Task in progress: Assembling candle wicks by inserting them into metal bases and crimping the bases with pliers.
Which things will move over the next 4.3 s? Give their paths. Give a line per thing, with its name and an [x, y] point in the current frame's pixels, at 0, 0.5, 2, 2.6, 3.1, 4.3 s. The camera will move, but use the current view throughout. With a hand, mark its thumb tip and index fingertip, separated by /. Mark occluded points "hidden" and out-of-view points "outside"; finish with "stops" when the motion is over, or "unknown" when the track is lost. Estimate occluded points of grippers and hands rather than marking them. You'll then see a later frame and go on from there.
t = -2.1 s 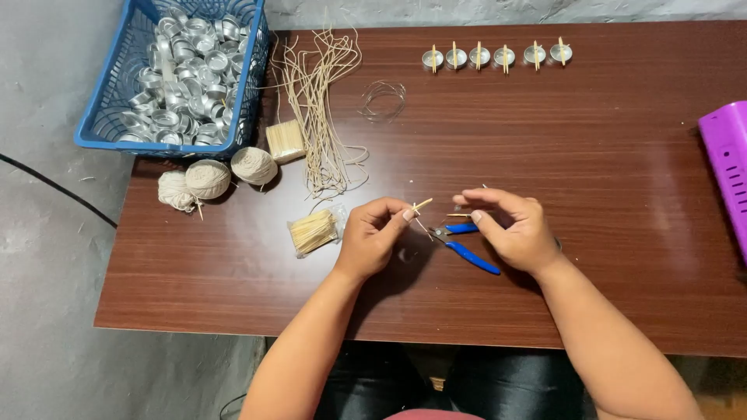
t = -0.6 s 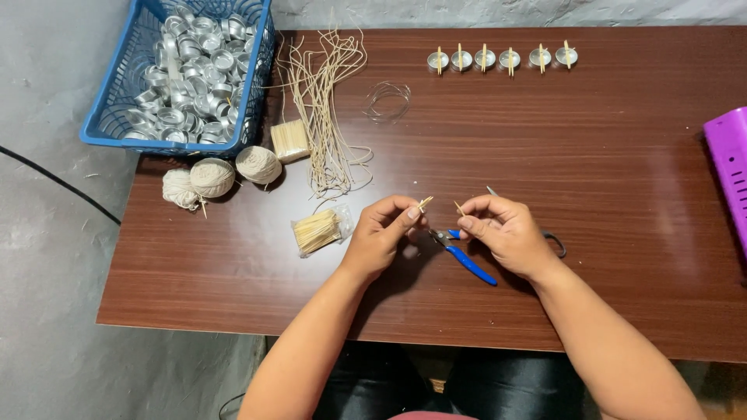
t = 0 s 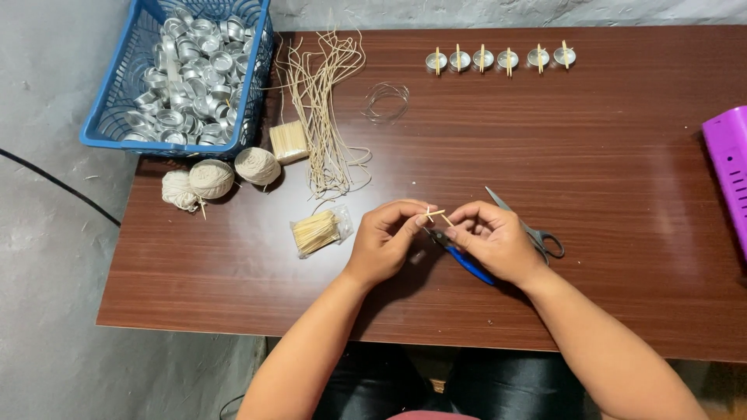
wooden stick holder with wick and wire: [431, 215] [426, 206] [428, 208] [434, 215] [427, 208] [450, 225]
single wooden toothpick: [448, 220] [436, 240] [444, 238] [438, 258] hidden hidden
left hand: [427, 217]/[432, 218] [422, 210]/[429, 211] [423, 211]/[427, 212] [426, 217]/[431, 218] [423, 211]/[428, 211] [439, 228]/[447, 229]
right hand: [447, 232]/[449, 217] [439, 253]/[443, 231] [448, 245]/[437, 236] [439, 249]/[433, 238] [460, 218]/[452, 218] [454, 226]/[450, 226]

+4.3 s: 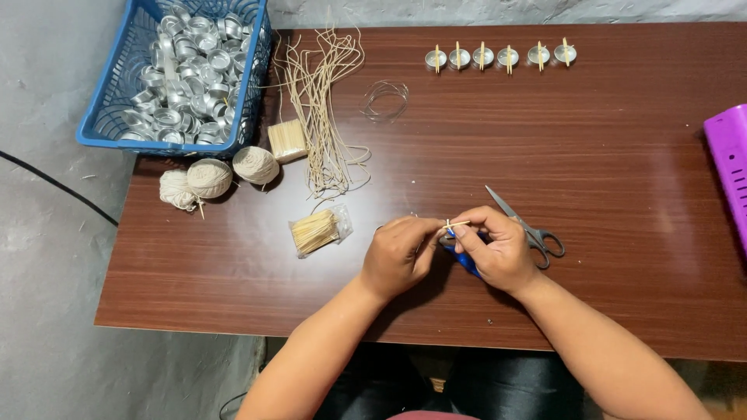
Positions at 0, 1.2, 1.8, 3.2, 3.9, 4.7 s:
right hand: [455, 226]/[450, 226] [451, 222]/[446, 218] [445, 226]/[438, 215] [447, 230]/[447, 230] [448, 231]/[448, 226] [452, 229]/[447, 221]

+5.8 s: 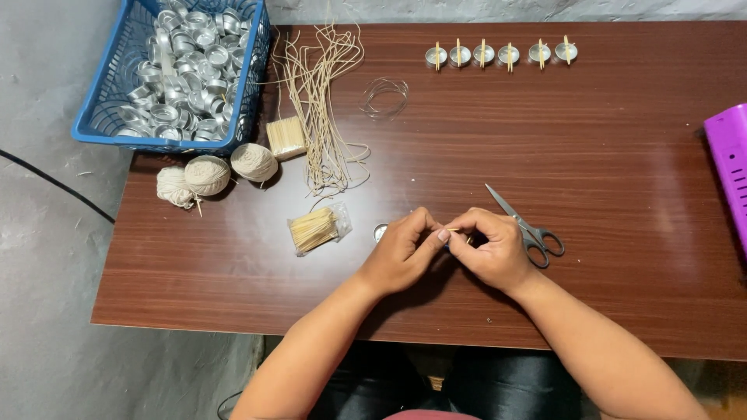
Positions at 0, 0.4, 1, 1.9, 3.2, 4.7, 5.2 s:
wooden stick holder with wick and wire: [451, 231] [447, 228] [441, 223] [437, 220] [441, 229] [428, 233] [434, 232]
left hand: [444, 232]/[436, 239] [437, 221]/[436, 236] [428, 216]/[432, 228] [425, 213]/[430, 227] [425, 226]/[434, 216] [426, 238]/[434, 217] [429, 238]/[432, 225]

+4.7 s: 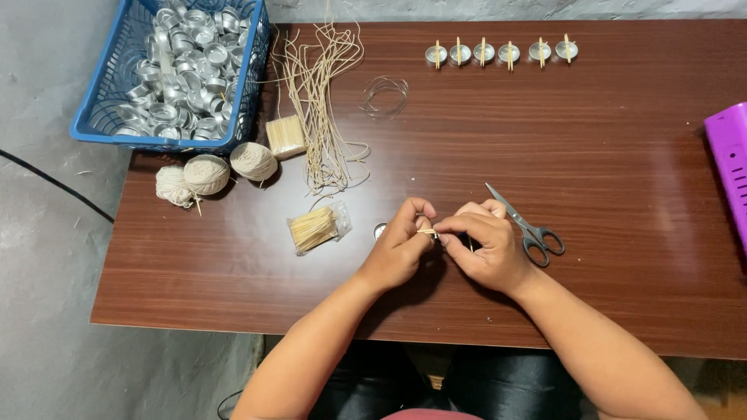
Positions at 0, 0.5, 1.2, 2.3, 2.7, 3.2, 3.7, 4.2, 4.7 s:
wooden stick holder with wick and wire: [428, 232] [434, 231] [443, 230] [449, 226] stops
left hand: [427, 237]/[434, 216] [429, 237]/[433, 224] [430, 231]/[433, 227] [441, 227]/[442, 232] [446, 226]/[452, 226] [444, 232]/[448, 226] [442, 225]/[447, 220] [442, 222]/[448, 213] [445, 230]/[448, 222]
right hand: [440, 233]/[435, 231] [441, 230]/[438, 228] [443, 228]/[439, 226] [450, 225]/[450, 223] [454, 222]/[451, 221] [451, 224]/[450, 225] [452, 220]/[448, 214] stops

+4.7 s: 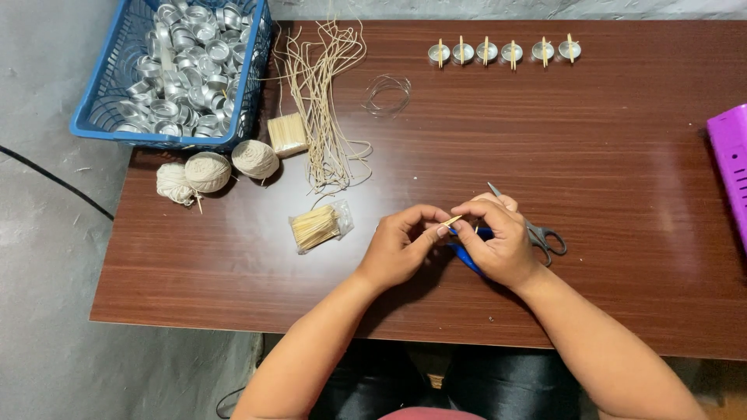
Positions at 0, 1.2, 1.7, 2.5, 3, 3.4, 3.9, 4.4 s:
wooden stick holder with wick and wire: [451, 220] [453, 220] [455, 225] [451, 225] [456, 235] [455, 244] [447, 214] [448, 221]
left hand: [447, 229]/[451, 221] [442, 225]/[445, 220] [442, 227]/[447, 223] [441, 227]/[445, 221] [443, 235]/[448, 233] [446, 244]/[448, 243] [436, 220]/[442, 219] [438, 222]/[443, 219]
right hand: [455, 218]/[454, 211] [455, 217]/[451, 219] [454, 215]/[450, 220] [455, 220]/[453, 225] [458, 222]/[456, 225] [458, 233]/[462, 239] [448, 223]/[447, 223] [447, 224]/[445, 227]

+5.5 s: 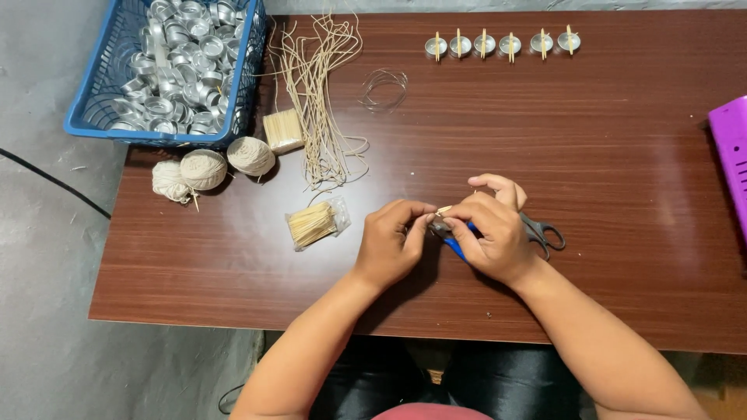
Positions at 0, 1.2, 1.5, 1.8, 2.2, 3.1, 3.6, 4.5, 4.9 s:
wooden stick holder with wick and wire: [442, 210] [442, 213] [443, 214] [443, 218] [443, 219] [444, 221] [420, 195] [424, 193] [431, 198]
single wooden toothpick: hidden [461, 177] [457, 183] [450, 186] [447, 185] [446, 189] [443, 185] [436, 177] [445, 185]
left hand: [430, 215]/[435, 213] [437, 217]/[433, 206] [438, 219]/[441, 215] [438, 222]/[437, 216] [441, 231]/[437, 220] [439, 229]/[441, 226] [413, 202]/[416, 200] [416, 202]/[418, 201] [420, 205]/[424, 205]
right hand: [447, 218]/[445, 218] [456, 216]/[451, 205] [451, 215]/[448, 209] [451, 217]/[448, 211] [452, 216]/[446, 210] [452, 217]/[450, 214] [453, 264]/[453, 218] [476, 220]/[434, 221] [472, 220]/[439, 229]

